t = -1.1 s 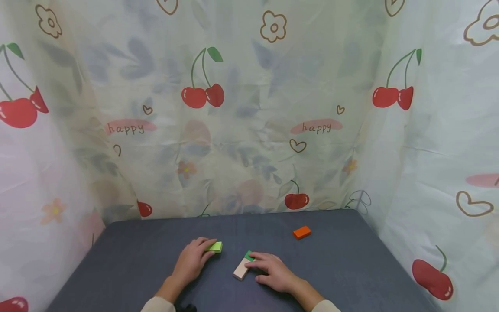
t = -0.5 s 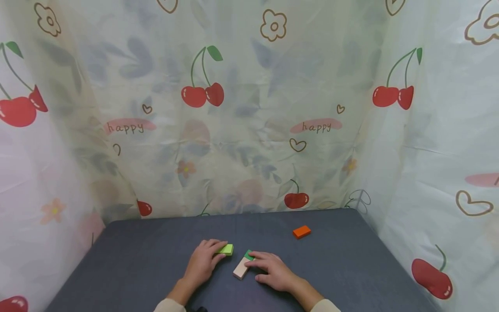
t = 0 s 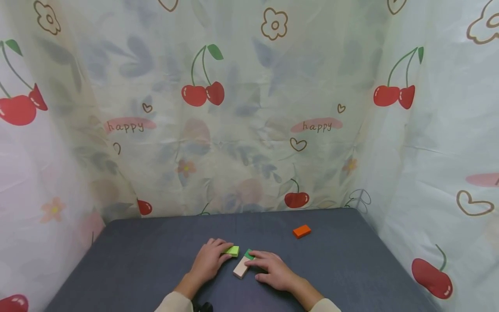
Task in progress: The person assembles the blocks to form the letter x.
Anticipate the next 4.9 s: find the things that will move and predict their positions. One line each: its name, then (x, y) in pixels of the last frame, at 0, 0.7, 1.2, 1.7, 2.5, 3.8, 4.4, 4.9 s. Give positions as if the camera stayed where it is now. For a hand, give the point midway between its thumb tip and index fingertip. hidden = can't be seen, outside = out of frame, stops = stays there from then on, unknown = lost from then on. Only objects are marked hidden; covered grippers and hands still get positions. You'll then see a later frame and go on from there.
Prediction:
lime green block: (231, 250) (236, 250) (240, 251) stops
left hand: (234, 246) (239, 245) (242, 247) (243, 248) (245, 255) (249, 255) stops

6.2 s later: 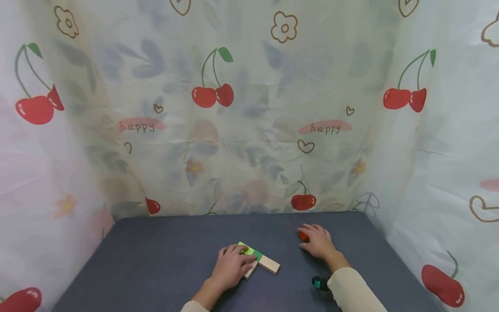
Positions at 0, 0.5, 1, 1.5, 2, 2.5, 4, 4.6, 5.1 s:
orange block: (304, 236) (305, 236) (302, 239) (297, 239) (292, 235) (287, 235) (270, 246) (269, 248) (266, 248)
right hand: (297, 234) (298, 234) (295, 237) (290, 237) (285, 233) (279, 232) (265, 243) stops

